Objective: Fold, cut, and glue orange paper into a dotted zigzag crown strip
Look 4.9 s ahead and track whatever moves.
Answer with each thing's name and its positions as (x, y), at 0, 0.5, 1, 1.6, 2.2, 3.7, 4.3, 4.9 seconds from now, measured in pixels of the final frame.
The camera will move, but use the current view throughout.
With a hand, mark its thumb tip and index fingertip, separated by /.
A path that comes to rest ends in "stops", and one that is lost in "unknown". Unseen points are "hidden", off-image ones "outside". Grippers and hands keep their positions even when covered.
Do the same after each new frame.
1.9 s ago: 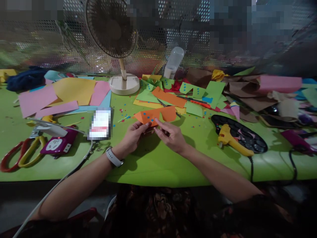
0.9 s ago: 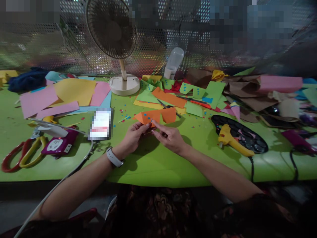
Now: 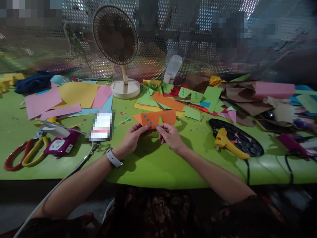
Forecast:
orange paper strip with blue dots: (155, 118) (154, 122) (155, 125) (155, 126) (151, 125) (143, 121) (140, 119) (139, 120)
yellow hot glue gun: (227, 143) (227, 143) (227, 143) (227, 143) (227, 143) hidden (174, 128) (170, 129)
left hand: (149, 126)/(150, 124) (150, 125)/(150, 125) (152, 127)/(153, 126) (149, 125)/(150, 126) (156, 134)/(157, 132) (152, 128)/(149, 123) stops
right hand: (155, 127)/(157, 132) (151, 132)/(154, 137) (162, 122)/(162, 122) (160, 125)/(160, 126) (157, 123)/(154, 124) unknown

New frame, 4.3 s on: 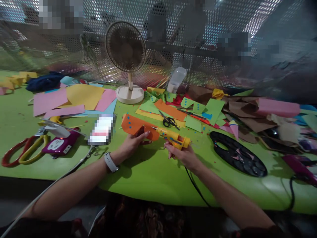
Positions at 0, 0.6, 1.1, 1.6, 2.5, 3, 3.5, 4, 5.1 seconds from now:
right hand: (164, 146)/(165, 146) (162, 148)/(162, 146) (162, 149)/(161, 146) (162, 148)/(161, 146) (162, 148)/(161, 145) (162, 147)/(160, 144) (161, 147)/(159, 142) stops

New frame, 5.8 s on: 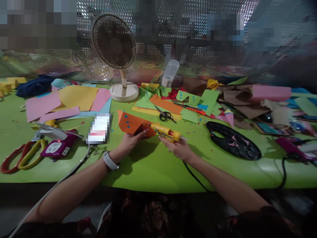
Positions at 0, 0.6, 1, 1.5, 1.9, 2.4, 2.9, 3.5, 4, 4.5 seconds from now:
orange paper strip with blue dots: (137, 124) (136, 124) (135, 124) (134, 120) (125, 114) (112, 106) (118, 112) (142, 123) stops
yellow hot glue gun: (165, 132) (166, 132) (165, 133) (218, 137) (226, 138) (227, 141) stops
left hand: (147, 130)/(146, 126) (147, 131)/(146, 126) (147, 131)/(144, 128) (145, 126)/(142, 119) (136, 118)/(130, 114) (123, 111)/(117, 108) (129, 115)/(123, 112) (152, 129)/(150, 125) stops
right hand: (160, 139)/(157, 136) (159, 139)/(157, 136) (160, 140)/(160, 139) (214, 144)/(217, 137) (221, 139)/(221, 127) (143, 135)/(143, 122) (143, 130)/(143, 121) (164, 126)/(158, 117) (170, 124)/(167, 117) (159, 131)/(163, 138)

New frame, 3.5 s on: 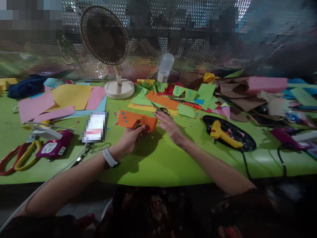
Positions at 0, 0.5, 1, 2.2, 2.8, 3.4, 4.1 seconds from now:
orange paper strip with blue dots: (137, 120) (139, 119) (139, 120) (142, 123) (143, 126) stops
small blue paper dot: hidden hidden (155, 126) (157, 122) (154, 123) (158, 119) hidden
left hand: (147, 126)/(145, 122) (149, 124)/(144, 121) (149, 124)/(144, 121) (153, 128)/(150, 124) (155, 130)/(153, 128) stops
right hand: (159, 122)/(153, 113) (165, 119)/(161, 113) (154, 127)/(159, 134) (157, 122)/(159, 125) (154, 124)/(156, 126) (158, 120)/(158, 121) (155, 126)/(155, 116)

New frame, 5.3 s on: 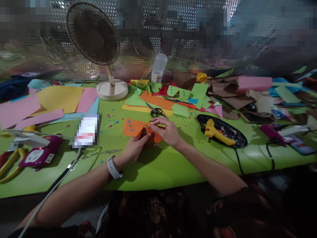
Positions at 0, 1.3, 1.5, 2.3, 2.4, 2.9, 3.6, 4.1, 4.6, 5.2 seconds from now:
left hand: (153, 134)/(153, 130) (153, 134)/(153, 130) (154, 134)/(153, 131) (152, 133)/(152, 130) (149, 131)/(150, 128) (147, 130)/(148, 127) stops

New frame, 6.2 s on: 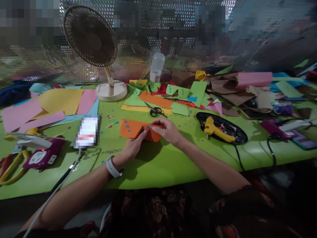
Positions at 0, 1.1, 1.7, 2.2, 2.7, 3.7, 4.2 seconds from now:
orange paper strip with blue dots: (140, 129) (137, 128) (143, 120) (132, 120) (134, 120) (135, 121) (136, 122)
yellow hot glue gun: (216, 131) (216, 131) (216, 131) (216, 131) (213, 128) (167, 129) (164, 129)
small blue paper dot: (148, 128) (148, 127) (151, 122) (143, 118) (146, 119) stops
left hand: (147, 130)/(148, 128) (145, 128)/(144, 127) (149, 129)/(148, 122) (145, 125)/(143, 121) (146, 126)/(142, 121) (145, 126)/(144, 122) (146, 127)/(145, 123)
right hand: (151, 127)/(151, 125) (150, 128)/(150, 128) (154, 121)/(155, 120) (197, 116)/(194, 114) (216, 136)/(215, 124) (161, 139)/(160, 135) (160, 139)/(160, 138)

